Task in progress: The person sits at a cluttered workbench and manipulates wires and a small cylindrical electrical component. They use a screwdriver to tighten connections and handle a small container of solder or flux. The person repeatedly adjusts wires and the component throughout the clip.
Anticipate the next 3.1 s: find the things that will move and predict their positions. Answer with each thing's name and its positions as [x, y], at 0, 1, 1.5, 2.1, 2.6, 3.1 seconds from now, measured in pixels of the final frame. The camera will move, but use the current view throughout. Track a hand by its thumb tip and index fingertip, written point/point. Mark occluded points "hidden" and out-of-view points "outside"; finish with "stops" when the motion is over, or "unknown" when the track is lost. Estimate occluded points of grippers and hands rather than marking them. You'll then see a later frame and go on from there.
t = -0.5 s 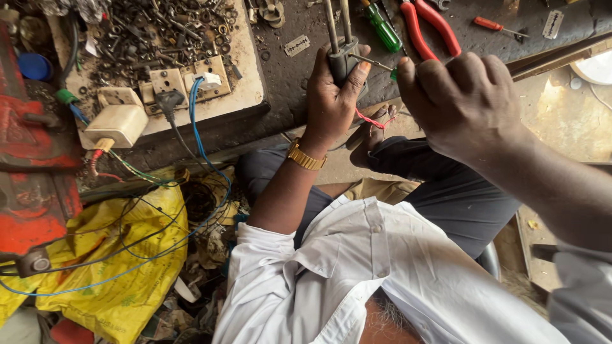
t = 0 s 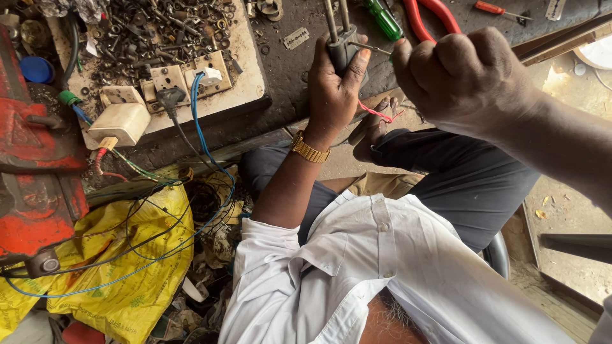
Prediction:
small green-handled screwdriver: [391, 55] [391, 62] [402, 58] [389, 56] [394, 59] [390, 76]
left hand: [364, 53]/[356, 37] [363, 54]/[351, 31] [364, 53]/[351, 30] [363, 53]/[350, 30] [360, 54]/[351, 34] [353, 52]/[339, 34]
right hand: [417, 50]/[403, 38] [412, 63]/[405, 49] [398, 63]/[413, 48] [407, 57]/[402, 47] [388, 68]/[415, 71] [391, 91]/[398, 53]

